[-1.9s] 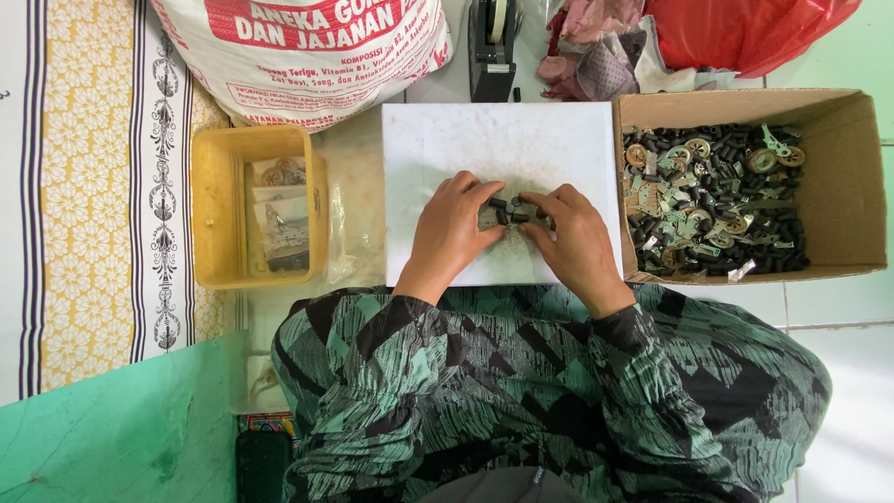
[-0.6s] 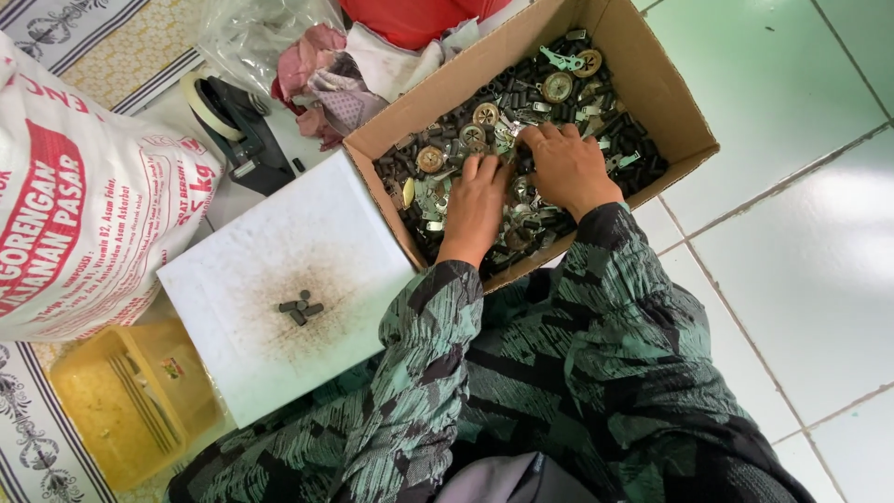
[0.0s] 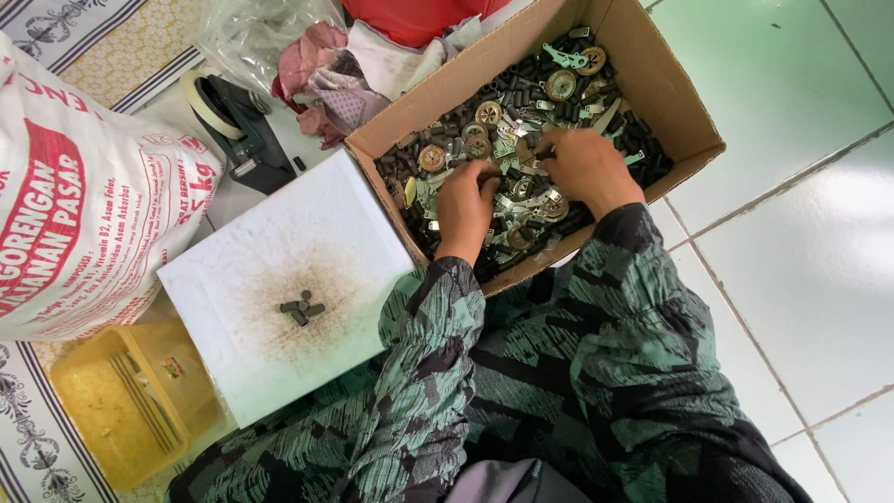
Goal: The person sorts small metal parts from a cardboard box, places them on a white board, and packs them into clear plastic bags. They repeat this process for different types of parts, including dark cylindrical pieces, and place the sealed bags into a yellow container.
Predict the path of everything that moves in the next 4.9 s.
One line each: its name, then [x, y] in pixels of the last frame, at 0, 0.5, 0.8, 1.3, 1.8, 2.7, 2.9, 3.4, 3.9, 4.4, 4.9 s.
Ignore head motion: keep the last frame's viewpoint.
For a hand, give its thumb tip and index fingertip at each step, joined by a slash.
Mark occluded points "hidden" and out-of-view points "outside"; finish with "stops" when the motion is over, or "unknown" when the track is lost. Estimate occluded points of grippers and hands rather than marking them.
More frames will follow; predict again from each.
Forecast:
left hand: [497, 177]/[495, 171] [475, 152]/[473, 136] [475, 153]/[472, 135] [511, 191]/[500, 168] [510, 189]/[492, 174] [481, 151]/[490, 151] [477, 156]/[486, 140] [482, 156]/[487, 128] [226, 322]/[232, 288] [281, 338]/[251, 301] [318, 389]/[255, 318]
right hand: [549, 160]/[546, 146] [535, 128]/[526, 125] [546, 116]/[536, 109] [524, 158]/[519, 132] [549, 133]/[548, 131] [550, 95]/[529, 99] [545, 107]/[530, 97] [536, 132]/[527, 106] [441, 232]/[419, 214] [315, 339]/[297, 338] [323, 335]/[307, 322]

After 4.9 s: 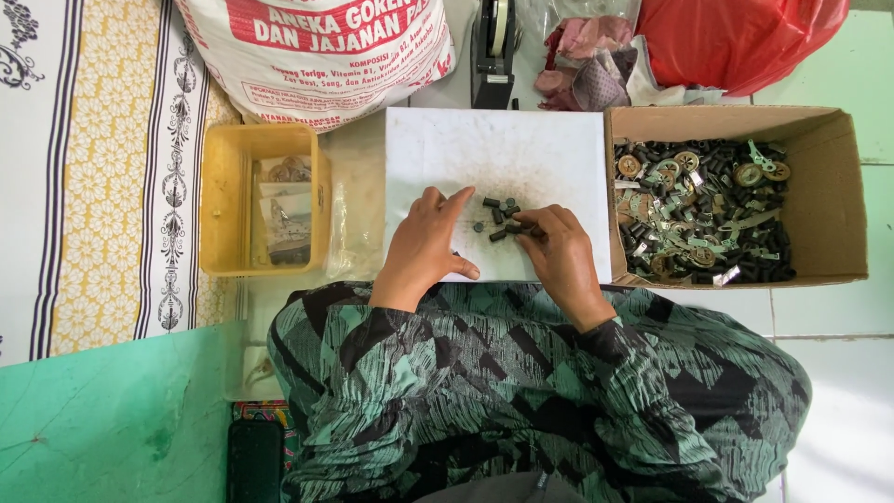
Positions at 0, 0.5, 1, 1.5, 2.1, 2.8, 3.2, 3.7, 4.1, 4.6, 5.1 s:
left hand: [479, 279]/[470, 192] [466, 265]/[457, 223] [482, 229]/[480, 191] [484, 209]/[482, 177] [716, 222]/[725, 183] [685, 246]/[699, 224] [666, 240]/[658, 234] [657, 236]/[658, 223] [651, 235]/[657, 222] [684, 218]/[697, 207] [559, 198]/[564, 167]
right hand: [520, 237]/[519, 218] [496, 250]/[506, 235] [515, 237]/[532, 197] [525, 238]/[536, 199] [768, 199]/[770, 186] [748, 226]/[731, 211] [716, 209]/[712, 202] [697, 210]/[697, 202] [690, 213]/[694, 206] [712, 203]/[712, 198] [764, 204]/[782, 197]

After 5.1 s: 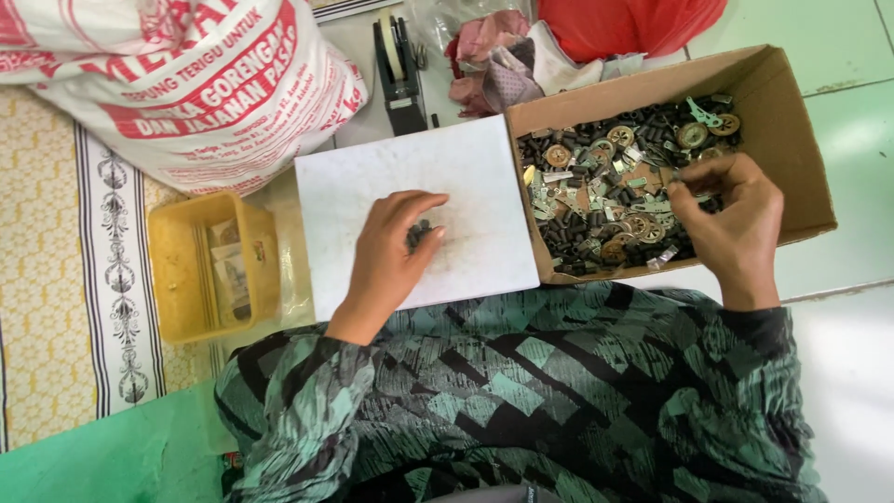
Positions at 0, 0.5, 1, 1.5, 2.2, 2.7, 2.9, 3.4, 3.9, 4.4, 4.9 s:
left hand: [443, 229]/[443, 197] [392, 248]/[390, 235] [386, 234]/[387, 236] [393, 236]/[394, 239] [405, 251]/[383, 211] [421, 259]/[404, 224] [423, 262]/[402, 217] [521, 244]/[521, 209] [636, 208]/[644, 179] [602, 200]/[600, 185] [616, 205]/[620, 188]
right hand: [674, 186]/[688, 176] [419, 252]/[417, 244] [404, 242]/[403, 235] [430, 244]/[420, 237] [432, 238]/[432, 232] [434, 238]/[441, 233] [433, 239]/[438, 231] [672, 152]/[676, 145] [668, 196]/[655, 180] [628, 210]/[633, 192] [656, 188]/[651, 182]

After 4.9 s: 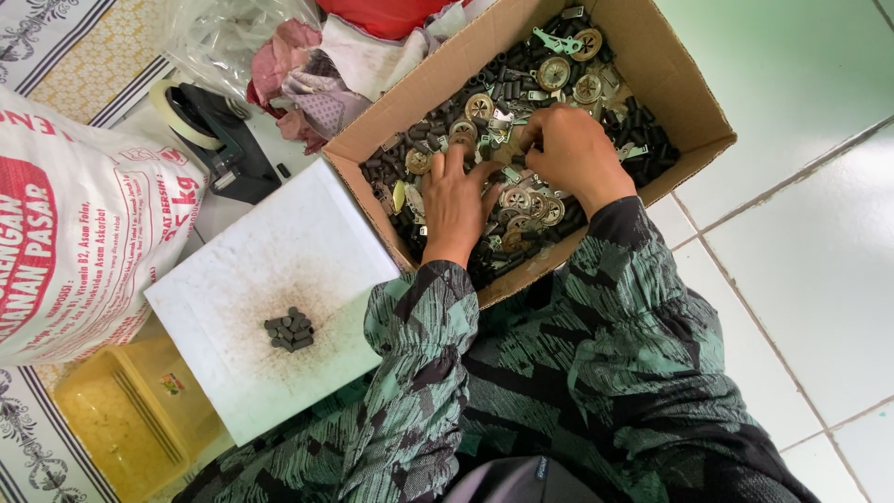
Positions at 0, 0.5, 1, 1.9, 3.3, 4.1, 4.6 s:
left hand: [500, 190]/[495, 171] [491, 157]/[485, 151] [465, 150]/[461, 133] [489, 184]/[481, 178] [455, 199]/[470, 195] [457, 215]/[458, 210] [468, 228]/[461, 219]
right hand: [535, 154]/[528, 148] [549, 149]/[538, 146] [519, 185]/[517, 148] [507, 194]/[511, 182] [485, 245]/[481, 231] [509, 191]/[482, 163] [495, 178]/[490, 183]

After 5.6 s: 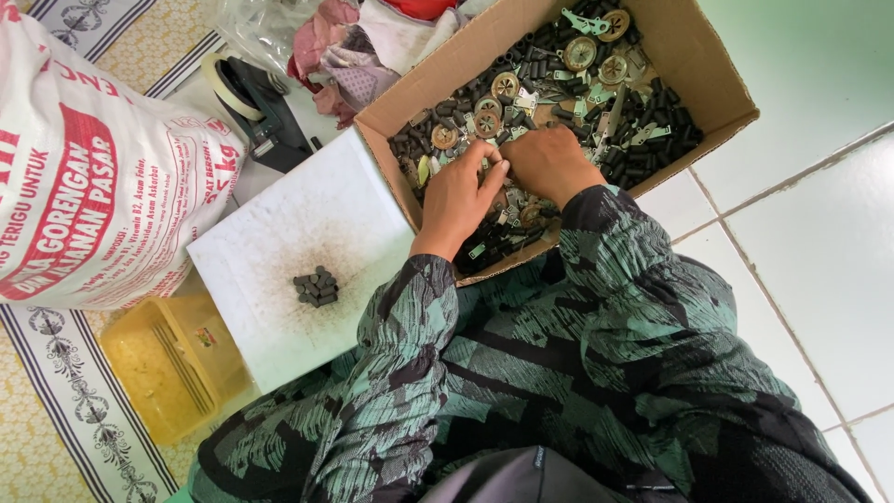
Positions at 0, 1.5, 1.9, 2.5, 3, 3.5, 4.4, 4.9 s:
pile of dark cylindrical pieces: [316, 286] [305, 301] [291, 313] [277, 320] [283, 315] [298, 308] [304, 301] [308, 301]
left hand: [506, 166]/[496, 165] [283, 308]/[275, 298] [266, 308]/[270, 287] [245, 327]/[248, 305] [284, 338]/[267, 311] [290, 349]/[268, 310] [283, 305]/[285, 288] [290, 307]/[286, 289]
right hand: [516, 162]/[522, 168] [317, 319]/[323, 307] [291, 315]/[275, 309] [284, 333]/[267, 338] [289, 327]/[275, 325] [312, 327]/[291, 288] [304, 300]/[271, 280] [296, 298]/[271, 284]

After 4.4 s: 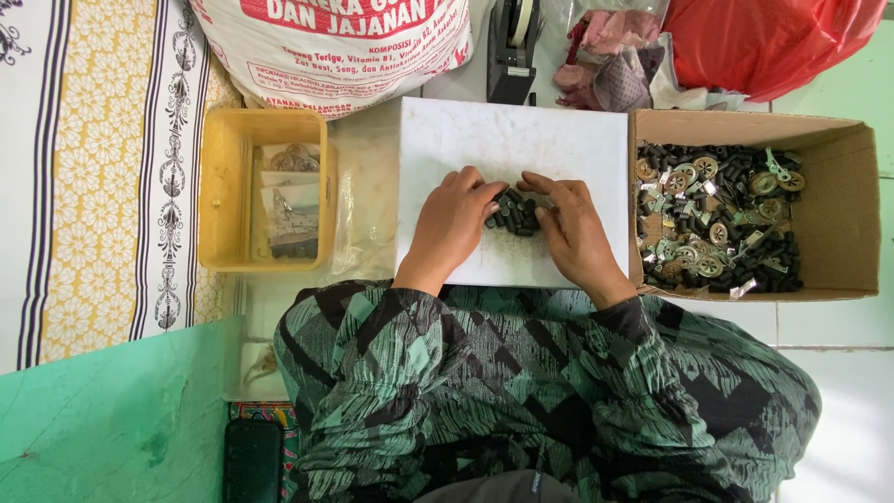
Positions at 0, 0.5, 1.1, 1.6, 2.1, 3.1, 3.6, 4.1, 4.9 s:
left hand: [497, 204]/[500, 191] [491, 209]/[496, 192] [487, 200]/[498, 189] [486, 199]/[498, 191] [486, 198]/[499, 191] [579, 223]/[578, 213] [702, 246]/[729, 222] [635, 232]/[642, 216] [630, 196]/[640, 193]
right hand: [539, 212]/[526, 176] [519, 205]/[511, 179] [531, 200]/[515, 179] [538, 200]/[520, 179] [544, 201]/[528, 179] [808, 204]/[825, 180] [766, 224]/[775, 201] [741, 216]/[745, 197] [732, 217]/[734, 196]

